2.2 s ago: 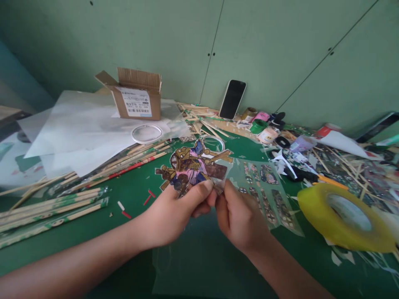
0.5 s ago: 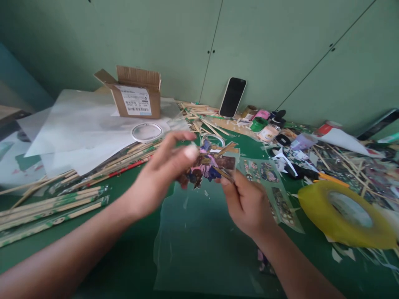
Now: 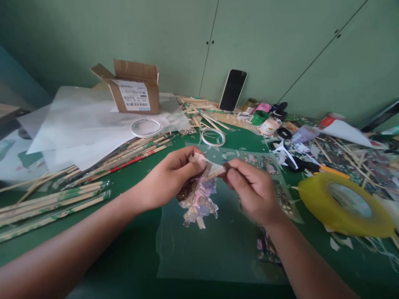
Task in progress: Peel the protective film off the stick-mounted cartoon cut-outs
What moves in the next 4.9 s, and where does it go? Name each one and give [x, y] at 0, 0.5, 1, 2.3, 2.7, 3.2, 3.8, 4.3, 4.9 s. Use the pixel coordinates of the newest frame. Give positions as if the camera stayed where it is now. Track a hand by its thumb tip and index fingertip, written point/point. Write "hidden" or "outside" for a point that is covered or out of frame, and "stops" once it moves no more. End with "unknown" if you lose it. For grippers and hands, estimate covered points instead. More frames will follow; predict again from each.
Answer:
colorful cartoon character cut-out: [202, 188] [199, 198] [197, 203] [193, 212] [192, 214] [193, 213] [191, 217] [193, 215] [195, 210]
slim dark craft knife: [226, 168] [221, 171] [221, 177] [220, 181] [222, 184] [222, 183] [221, 186] hidden hidden
left hand: [209, 159]/[204, 170] [214, 169]/[206, 178] [218, 179]/[204, 188] [220, 184]/[210, 192] [222, 183]/[208, 193] [222, 184]/[209, 193] [221, 181]/[211, 192] [220, 180]/[210, 191] [220, 178]/[213, 187]
right hand: [228, 170]/[223, 180] [222, 174]/[219, 191] [222, 179]/[222, 199] [222, 183]/[226, 203] [222, 184]/[227, 204] [221, 185]/[225, 203] [217, 192]/[224, 207] [216, 192]/[222, 205] [216, 192]/[221, 203]

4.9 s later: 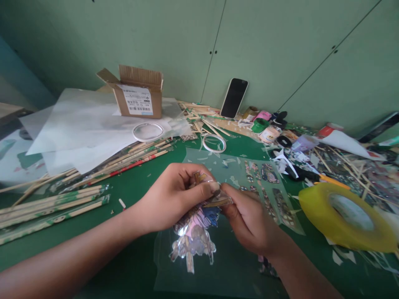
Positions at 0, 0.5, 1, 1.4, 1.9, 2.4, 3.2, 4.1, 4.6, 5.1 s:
colorful cartoon character cut-out: [197, 219] [197, 221] [198, 215] [201, 204] [198, 208] [197, 211] [197, 204] [198, 207] [196, 212] [200, 212]
left hand: [223, 188]/[216, 196] [224, 187]/[216, 198] [219, 184]/[214, 196] [219, 186]/[212, 193] [215, 198]/[207, 200] [214, 202]/[213, 203] [215, 191]/[207, 197] [214, 194]/[201, 197] [213, 201]/[202, 202] [214, 203]/[210, 202]
right hand: [219, 201]/[224, 213] [218, 206]/[218, 217] [217, 201]/[219, 215] [225, 194]/[224, 208] [221, 200]/[214, 209] [219, 206]/[218, 220] [234, 191]/[232, 206] [224, 198]/[224, 212] [225, 205]/[231, 220] [229, 205]/[235, 218]

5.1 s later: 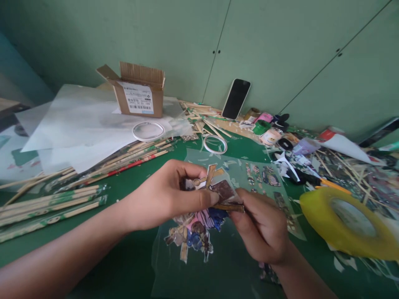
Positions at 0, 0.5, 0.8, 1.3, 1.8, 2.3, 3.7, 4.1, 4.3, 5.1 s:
colorful cartoon character cut-out: [201, 216] [199, 220] [198, 219] [196, 217] [198, 218] [196, 217] [203, 188] [204, 183] [205, 181] [217, 194]
slim dark craft knife: hidden [245, 215] [244, 216] hidden hidden hidden [240, 198] [241, 199] [240, 200] [256, 186]
left hand: [217, 207]/[213, 206] [220, 210]/[216, 208] [218, 208]/[215, 205] [220, 204]/[213, 203] [220, 204]/[211, 204] [222, 207]/[209, 204] [217, 185]/[210, 162] [219, 197]/[215, 203] [220, 193]/[217, 200] [235, 258]/[241, 194]
right hand: [231, 210]/[238, 224] [230, 211]/[233, 226] [229, 211]/[232, 225] [226, 211]/[225, 223] [225, 210]/[228, 225] [221, 210]/[223, 223] [226, 193]/[230, 209] [226, 192]/[232, 209] [226, 196]/[230, 209] [245, 172]/[242, 184]

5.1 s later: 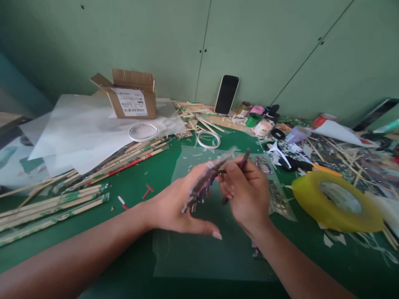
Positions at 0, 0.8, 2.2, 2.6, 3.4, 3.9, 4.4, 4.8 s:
colorful cartoon character cut-out: [206, 183] [194, 160] [189, 156] [192, 158] [191, 160] [191, 162] [193, 161] [186, 153]
slim dark craft knife: [238, 173] hidden [215, 185] [213, 182] [212, 181] [213, 182] [213, 183] [228, 172]
left hand: [222, 236]/[227, 181] [205, 174]/[195, 187] [202, 169]/[193, 188] [203, 171]/[190, 191] [203, 172]/[189, 192] [204, 174]/[191, 194] [206, 177]/[190, 191] [195, 164]/[193, 178]
right hand: [228, 161]/[227, 172] [209, 178]/[215, 196] [207, 181]/[204, 191] [210, 180]/[204, 191] [209, 178]/[203, 187] [211, 180]/[202, 182] [209, 180]/[204, 191] [214, 178]/[208, 178]

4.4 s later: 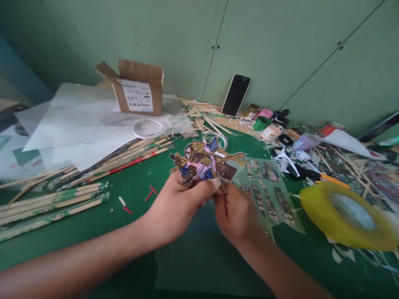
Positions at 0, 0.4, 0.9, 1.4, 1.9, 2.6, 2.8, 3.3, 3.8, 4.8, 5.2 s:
colorful cartoon character cut-out: [203, 164] [198, 154] [210, 164] [211, 186] [218, 190] [215, 194] [212, 195] [213, 198] [216, 196] [212, 203] [216, 205]
slim dark craft knife: [224, 189] [241, 179] [244, 180] [239, 175] [249, 173] [235, 183] [233, 180] [241, 182] [247, 178] [253, 197] [256, 190]
left hand: [219, 183]/[202, 197] [207, 167]/[205, 183] [218, 177]/[214, 184] [223, 190]/[208, 187] [231, 191]/[206, 188] [225, 200]/[220, 196] [223, 205]/[219, 202] [224, 212]/[221, 208] [227, 209]/[224, 209] [212, 188]/[213, 193] [213, 194]/[202, 210]
right hand: [219, 186]/[213, 196] [225, 183]/[218, 183] [223, 183]/[227, 194] [227, 187]/[234, 194] [237, 183]/[238, 180] [229, 193]/[227, 198] [227, 195]/[224, 201] [224, 199]/[235, 207] [229, 198]/[243, 201] [230, 196]/[229, 198] [230, 194]/[234, 206]

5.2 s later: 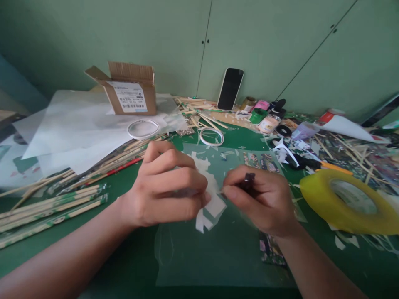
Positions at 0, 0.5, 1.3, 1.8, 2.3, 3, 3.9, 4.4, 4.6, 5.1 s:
colorful cartoon character cut-out: [209, 199] [198, 168] [204, 180] [204, 187] [208, 191] [207, 193] [200, 208] [197, 207] [194, 206] [193, 208]
slim dark craft knife: [248, 182] [238, 159] hidden hidden [236, 165] [241, 159] [220, 177] stops
left hand: [206, 188]/[195, 205] [211, 166]/[202, 168] [214, 171]/[199, 183] [218, 175]/[202, 190] [220, 179]/[207, 191] [219, 179]/[208, 193] [220, 180]/[205, 193] [218, 174]/[207, 190] stops
right hand: [223, 188]/[227, 199] [237, 163]/[223, 169] [217, 178]/[221, 193] [219, 183]/[220, 195] [219, 180]/[216, 177] [232, 166]/[227, 180] [220, 183]/[223, 201] [215, 184]/[219, 198] [214, 184]/[219, 200] [213, 186]/[220, 202]

